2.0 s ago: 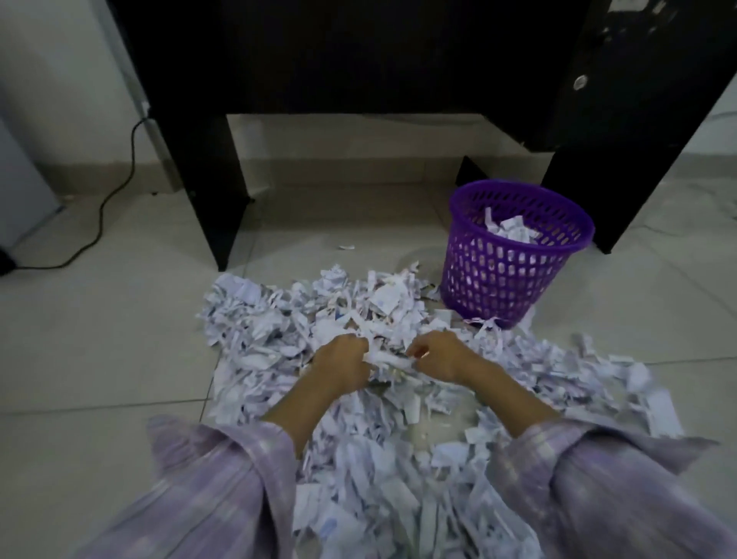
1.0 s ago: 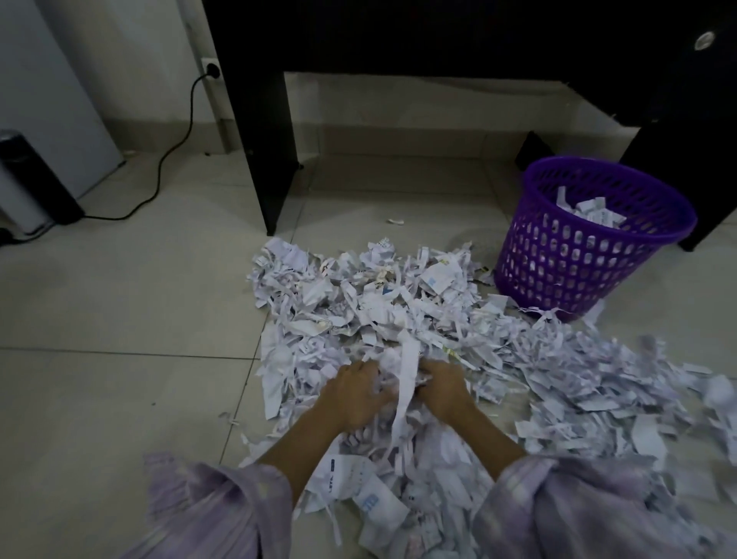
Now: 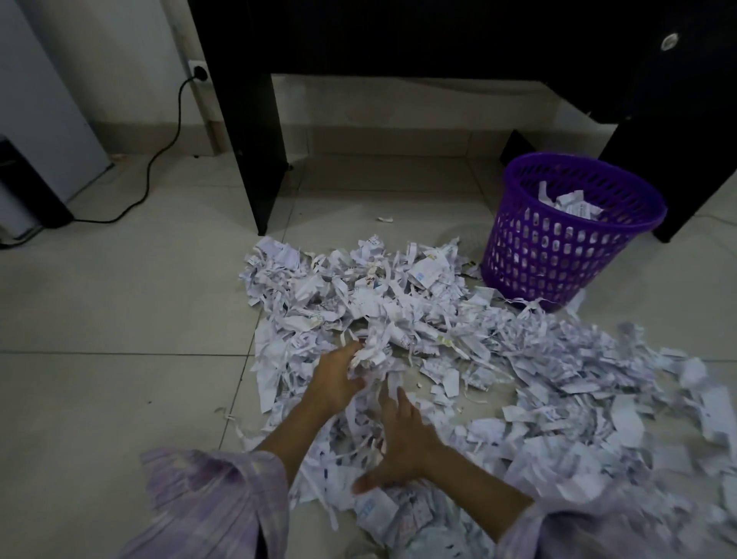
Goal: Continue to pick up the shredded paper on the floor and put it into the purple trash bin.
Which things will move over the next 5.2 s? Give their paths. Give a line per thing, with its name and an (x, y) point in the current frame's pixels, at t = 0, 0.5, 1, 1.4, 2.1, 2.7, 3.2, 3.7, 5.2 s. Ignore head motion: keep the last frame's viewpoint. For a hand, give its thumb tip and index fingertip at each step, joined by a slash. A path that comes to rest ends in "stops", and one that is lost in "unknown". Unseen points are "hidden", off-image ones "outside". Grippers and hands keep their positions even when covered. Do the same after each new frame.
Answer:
bunch of white shredded paper: (375, 355) (379, 369) (399, 342) (411, 330) (419, 300) (408, 291) (415, 288) (411, 296) (460, 280)
left hand: (366, 379)/(366, 348) (369, 377)/(366, 345) (402, 362)/(387, 326) (429, 376)/(386, 310) (434, 325)/(419, 307) (410, 299)/(382, 288) (427, 294)/(405, 297) (403, 306)/(386, 293) (456, 320)/(449, 295)
right hand: (357, 483)/(382, 385) (404, 405)/(400, 397) (409, 315)/(400, 328) (414, 338)/(430, 324) (419, 301)/(432, 297) (426, 298)/(420, 308) (393, 349)/(392, 339) (428, 342)/(419, 333) (450, 278)/(443, 281)

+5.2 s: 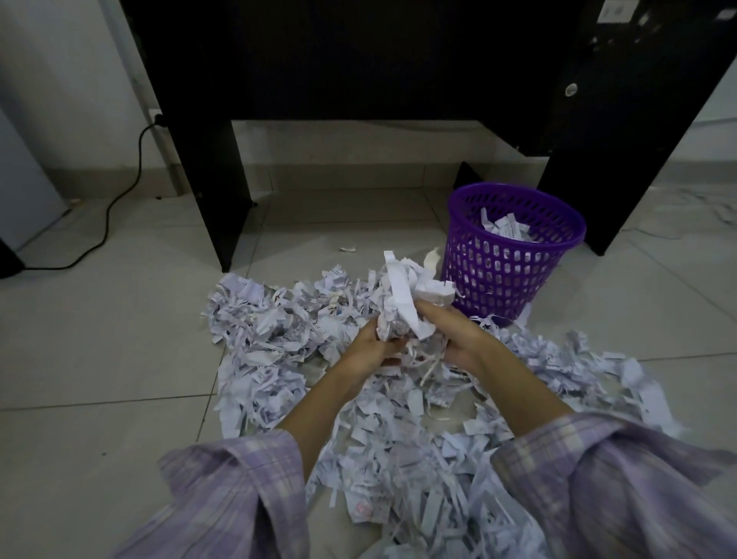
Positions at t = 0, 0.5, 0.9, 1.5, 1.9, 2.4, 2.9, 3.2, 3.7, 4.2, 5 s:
bunch of white shredded paper: (411, 303) (429, 285) (444, 272) (428, 292) (449, 276) (475, 223) (523, 174) (517, 207) (498, 218) (492, 232) (493, 221)
left hand: (409, 341)/(403, 318) (416, 376)/(416, 369) (377, 389)/(375, 391) (388, 304)/(397, 307) (425, 270)/(429, 288) (454, 205)/(451, 224) (494, 168)/(489, 187) (488, 210)/(477, 202) (486, 231)/(475, 209) (481, 229)/(480, 213) (466, 201)/(466, 204)
right hand: (400, 302)/(398, 305) (424, 294)/(427, 291) (442, 280)/(441, 280) (437, 298)/(436, 294) (438, 283)/(433, 281) (474, 231)/(466, 236) (524, 179)/(527, 170) (503, 189)/(512, 207) (488, 226)/(481, 231) (492, 234)/(485, 252) (489, 209)/(492, 223)

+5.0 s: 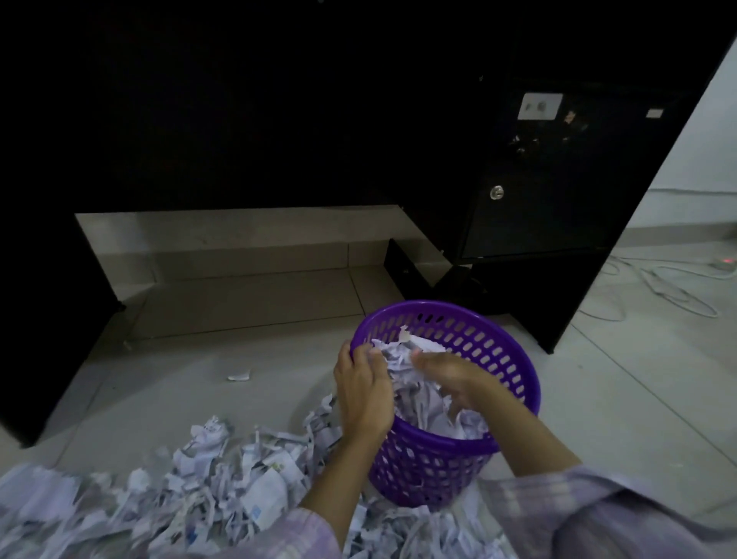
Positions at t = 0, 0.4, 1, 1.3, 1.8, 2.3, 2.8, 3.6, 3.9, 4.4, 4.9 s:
left hand: (373, 351)/(377, 346) (373, 352)/(370, 345) (371, 344)/(359, 317) (380, 344)/(359, 318) (347, 358)/(337, 336) (310, 475)/(319, 467) outside outside outside outside outside
right hand: (408, 352)/(416, 360) (401, 406)/(409, 401) (398, 413)/(403, 409) (412, 374)/(418, 352) (454, 350)/(431, 331) (412, 455)/(389, 453) outside/(320, 546) outside outside outside outside

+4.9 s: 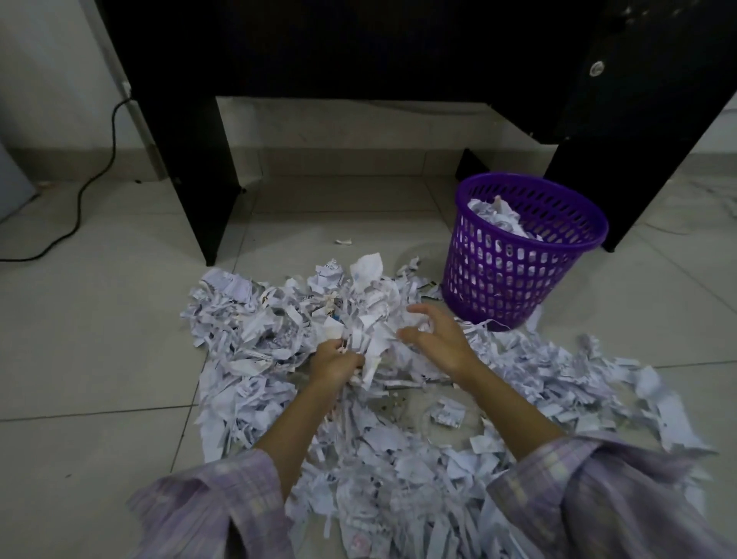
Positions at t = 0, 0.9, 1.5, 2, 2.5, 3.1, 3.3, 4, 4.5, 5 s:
bunch of white shredded paper: (375, 328) (391, 350) (399, 344) (412, 336) (433, 326) (418, 337) (407, 342) (392, 351) (397, 344) (395, 330)
left hand: (364, 359)/(361, 352) (394, 351)/(370, 328) (398, 349)/(403, 345) (400, 372)/(393, 366) (364, 375)/(370, 371) (380, 322)/(379, 334) (419, 325)/(384, 327) (398, 330)/(396, 334) (398, 317)/(399, 324) (407, 323)/(372, 315)
right hand: (398, 326)/(402, 309) (388, 379)/(390, 347) (395, 348)/(396, 342) (411, 338)/(414, 329) (442, 325)/(449, 317) (421, 348)/(423, 334) (408, 347)/(407, 337) (395, 349)/(400, 317) (395, 360)/(384, 365) (409, 302)/(386, 326)

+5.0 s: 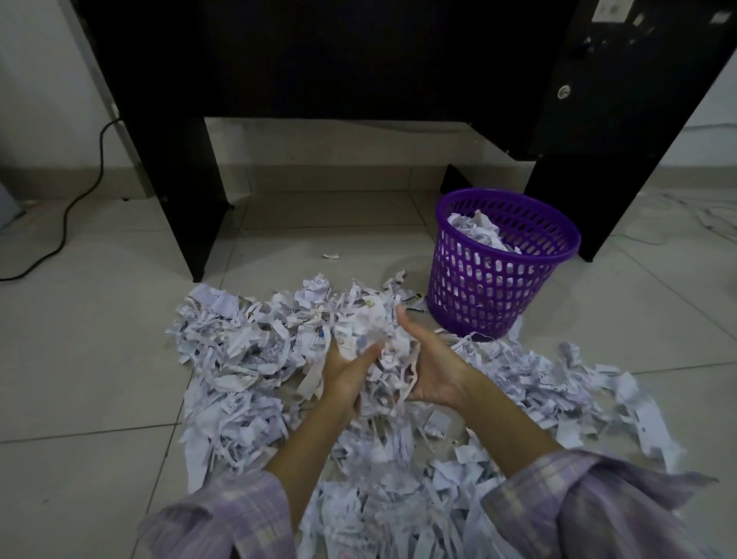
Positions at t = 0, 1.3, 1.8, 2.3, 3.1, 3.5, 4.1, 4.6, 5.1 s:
bunch of white shredded paper: (378, 342) (399, 327) (425, 289) (523, 198) (478, 232) (474, 238) (474, 241) (472, 232) (479, 229)
left hand: (388, 336)/(356, 328) (393, 350)/(394, 337) (407, 299)/(418, 296) (463, 220)/(455, 218) (485, 248)/(475, 226) (486, 245)/(475, 223) (485, 247)/(474, 227) (487, 246)/(474, 228) (438, 237)/(433, 234)
right hand: (389, 315)/(369, 339) (412, 325)/(396, 340) (436, 289)/(437, 296) (532, 181)/(534, 180) (477, 252)/(479, 233) (467, 255)/(478, 254) (486, 258)/(492, 257) (478, 261)/(473, 251) (482, 222)/(474, 219)

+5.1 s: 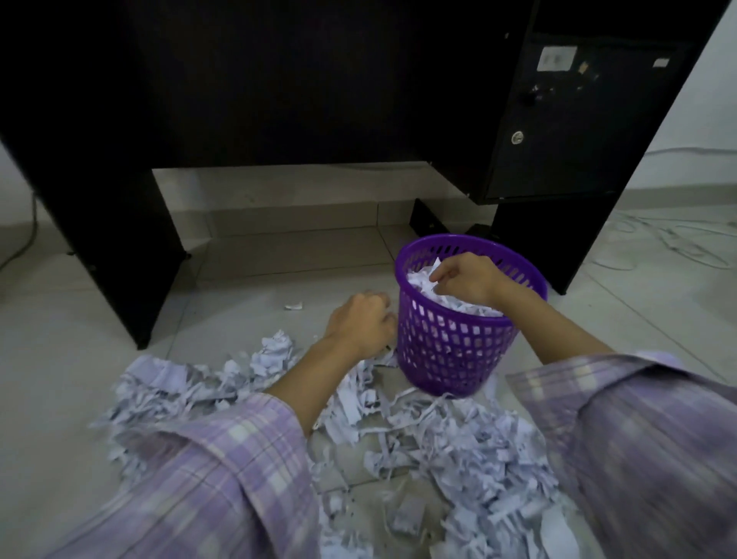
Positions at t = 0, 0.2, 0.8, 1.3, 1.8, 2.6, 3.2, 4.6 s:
bunch of white shredded paper: hidden hidden outside outside (325, 491) (317, 501) (328, 509) (367, 478)
left hand: (390, 309)/(386, 303) (347, 358)/(344, 350) outside/(267, 535) outside/(302, 556) (346, 545)/(303, 456) (315, 519)/(301, 497) (314, 503)/(326, 497) (333, 461)/(346, 465)
right hand: (438, 286)/(430, 281) (405, 328)/(396, 325) outside/(326, 535) outside (316, 496)/(324, 483) (321, 501)/(307, 510) (326, 501)/(319, 503) (361, 462)/(353, 461)

